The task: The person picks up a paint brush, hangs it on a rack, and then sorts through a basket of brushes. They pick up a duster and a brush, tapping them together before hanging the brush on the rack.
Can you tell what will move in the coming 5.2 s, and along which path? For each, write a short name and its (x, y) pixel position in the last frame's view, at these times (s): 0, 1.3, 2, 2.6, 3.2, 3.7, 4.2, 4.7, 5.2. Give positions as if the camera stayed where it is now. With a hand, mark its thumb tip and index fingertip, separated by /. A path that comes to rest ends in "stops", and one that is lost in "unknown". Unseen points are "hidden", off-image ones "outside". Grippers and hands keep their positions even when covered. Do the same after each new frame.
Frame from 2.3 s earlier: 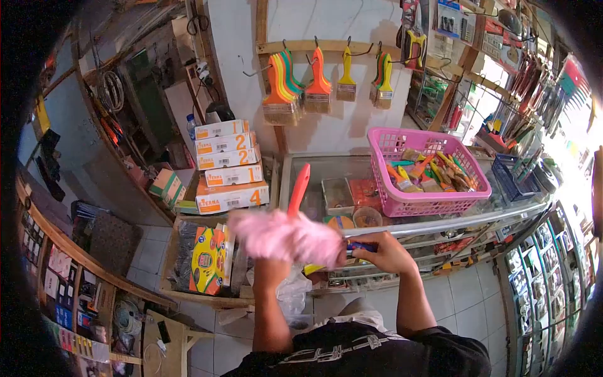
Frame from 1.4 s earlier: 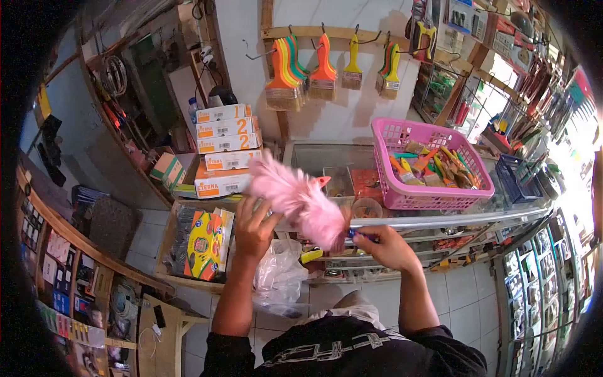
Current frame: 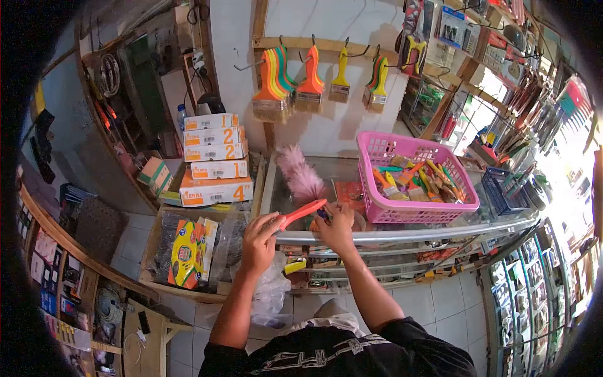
red-handled paint brush: (290, 218) (375, 106) (368, 86) (357, 94) (348, 79) (343, 77) stops
left hand: (273, 233)/(283, 216) (365, 127)/(362, 94) (359, 77)/(363, 52) (345, 107)/(353, 64) (343, 104)/(343, 64) (342, 104)/(338, 69) (362, 132)/(369, 105) (395, 182)/(401, 163) (386, 193)/(395, 178)
right hand: (318, 218)/(325, 204) (384, 94)/(374, 94) (373, 62)/(373, 53) (362, 87)/(368, 55) (348, 89)/(355, 55) (346, 98)/(346, 66) (365, 141)/(354, 117) (423, 184)/(418, 177) (452, 177)/(448, 171)

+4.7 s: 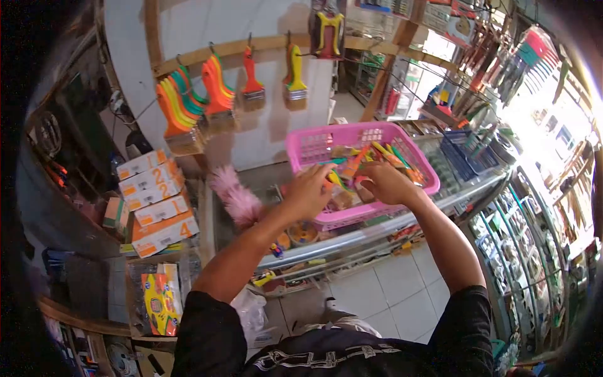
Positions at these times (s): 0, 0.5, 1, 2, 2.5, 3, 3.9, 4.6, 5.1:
orange-handled paint brush: (331, 189) (331, 189) (331, 189) (336, 179) (342, 159) (336, 224) (305, 231) (305, 251) (295, 252)
left hand: (332, 188)/(335, 165) (326, 200)/(333, 181) (321, 200)/(324, 187) (336, 192)/(329, 169) (329, 169)/(323, 163) (327, 216)/(320, 204) (312, 230)/(292, 213) (282, 236)/(274, 211) (289, 250)/(280, 229)
right hand: (365, 183)/(358, 175) (401, 163)/(395, 157) (352, 186)/(332, 180) (345, 182)/(336, 174) (349, 162)/(340, 156) (346, 222)/(339, 233) (323, 246)/(315, 213) (320, 266)/(305, 229) (310, 265)/(296, 233)

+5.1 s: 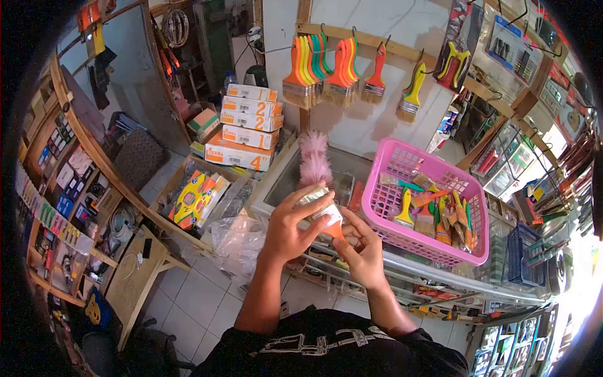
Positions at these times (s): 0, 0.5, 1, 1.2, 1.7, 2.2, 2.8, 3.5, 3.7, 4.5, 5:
pink feather duster: (315, 166) (315, 166) (314, 168) (313, 169) (281, 161) (296, 175) (356, 163) (325, 189) (333, 188) (354, 178) (345, 178)
orange-handled paint brush: (331, 224) (309, 205) (278, 222) (279, 217) (268, 203) (295, 211) (340, 198) (340, 164) (343, 163) (338, 210) hidden
left hand: (327, 216)/(331, 194) (307, 215)/(306, 198) (278, 217)/(270, 204) (278, 217)/(270, 206) (267, 205)/(268, 195) (293, 189)/(299, 178) (344, 177)/(352, 165) (319, 183)/(330, 180) (326, 168)/(340, 166) (335, 192)/(336, 179) (333, 190)/(331, 177)
right hand: (335, 242)/(342, 210) (313, 219)/(317, 201) (310, 200)/(325, 184) (310, 200)/(321, 188) (303, 215)/(301, 204) (346, 223)/(345, 213) (393, 227)/(396, 214) (383, 237)/(386, 221) (389, 239)/(392, 224) (390, 242)/(394, 227) (386, 243)/(389, 230)

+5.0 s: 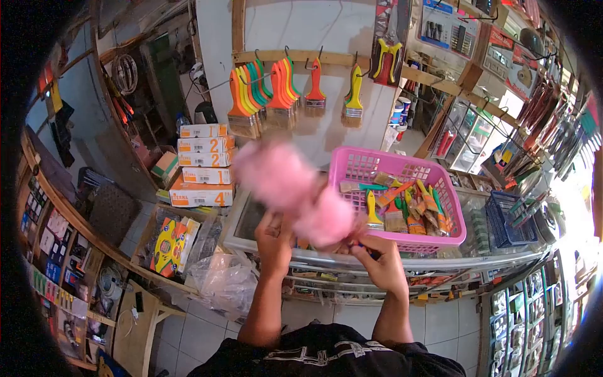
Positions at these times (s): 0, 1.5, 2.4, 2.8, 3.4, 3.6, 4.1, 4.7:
pink feather duster: (301, 198) (360, 165) (405, 171) (362, 169) (311, 215) (305, 224) (324, 198) (309, 232)
orange-handled paint brush: hidden (311, 217) (334, 219) (306, 200) (322, 184) (318, 188) (312, 214) (291, 186)
left hand: (290, 213)/(286, 201) (303, 227)/(316, 225) (339, 227)/(322, 201) (317, 215)/(308, 201) (312, 224)/(309, 209) (308, 226)/(305, 210) (304, 227)/(310, 211) (302, 224)/(300, 203)
right hand: (354, 251)/(355, 237) (358, 232)/(358, 233) (353, 236)/(359, 234) (371, 234)/(366, 241) (370, 247)/(374, 232) (364, 254)/(367, 238) (375, 247)/(379, 234) (370, 258)/(373, 243)

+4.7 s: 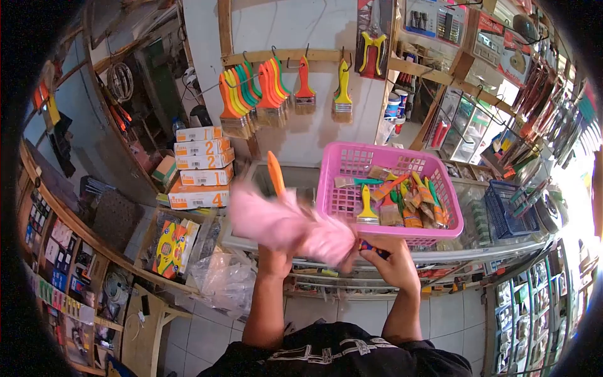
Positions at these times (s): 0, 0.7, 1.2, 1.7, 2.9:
pink feather duster: (300, 229) (295, 216) (330, 189) (270, 221) (242, 193)
orange-handled paint brush: (279, 184) (300, 188) (286, 217) (266, 187) (229, 242)
left hand: (290, 221)/(290, 200) (295, 229)/(294, 213) (290, 227)/(289, 214) (253, 235)/(250, 223) (229, 242)/(229, 229)
right hand: (362, 253)/(364, 237) (355, 244)/(357, 237) (360, 251)/(364, 242) (330, 254)/(331, 244) (279, 237)/(280, 236)

